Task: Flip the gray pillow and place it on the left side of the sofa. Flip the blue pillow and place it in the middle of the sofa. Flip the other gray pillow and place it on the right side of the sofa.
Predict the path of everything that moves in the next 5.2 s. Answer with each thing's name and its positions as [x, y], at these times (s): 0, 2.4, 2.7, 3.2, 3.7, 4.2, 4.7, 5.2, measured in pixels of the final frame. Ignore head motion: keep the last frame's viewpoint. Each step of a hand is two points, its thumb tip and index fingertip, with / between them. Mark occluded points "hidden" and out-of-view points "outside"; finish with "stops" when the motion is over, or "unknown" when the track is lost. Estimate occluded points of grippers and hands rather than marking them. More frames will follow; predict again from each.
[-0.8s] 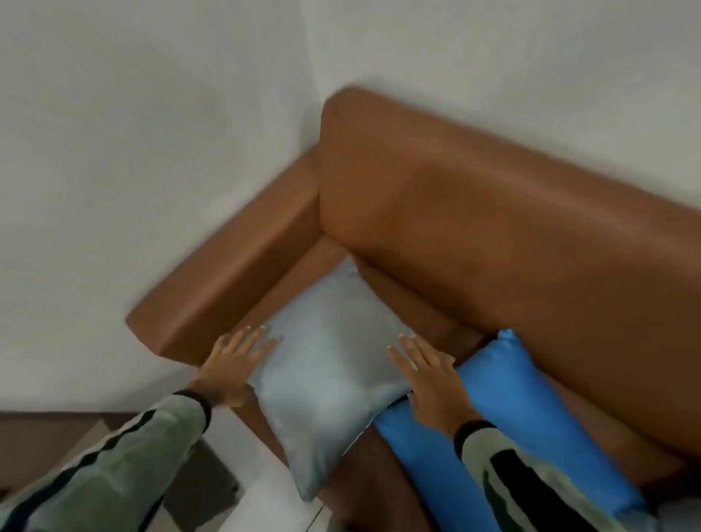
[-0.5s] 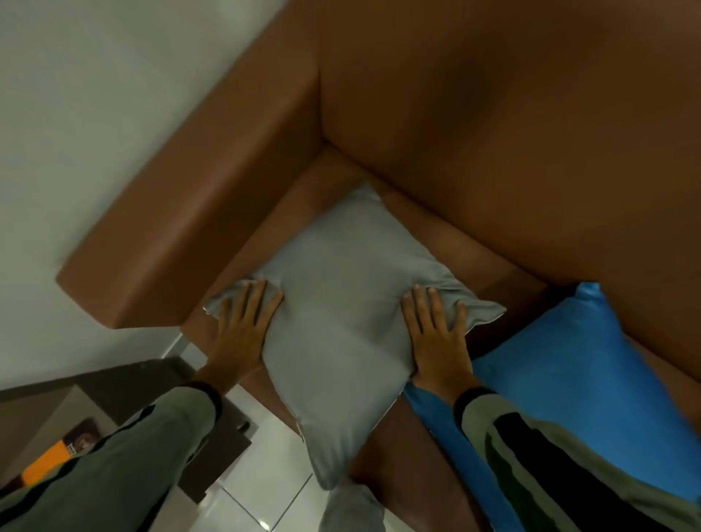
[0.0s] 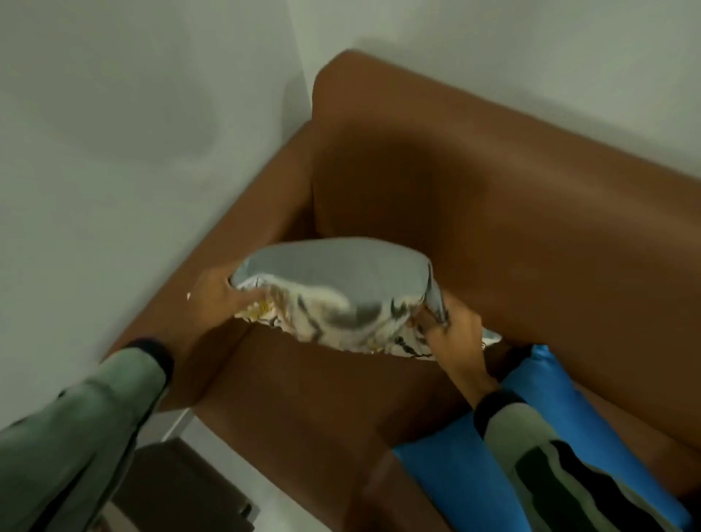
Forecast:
gray pillow with cream floral side: [340, 296] [333, 239] stops
blue pillow with fan-patterned side: [526, 450] [650, 432] [669, 390] [626, 366] [645, 372] stops
left hand: [268, 283]/[252, 272] [558, 421]/[530, 373] [576, 376]/[534, 310] [516, 357]/[485, 298] outside outside outside outside
right hand: [412, 305]/[424, 316] outside outside outside outside outside outside outside

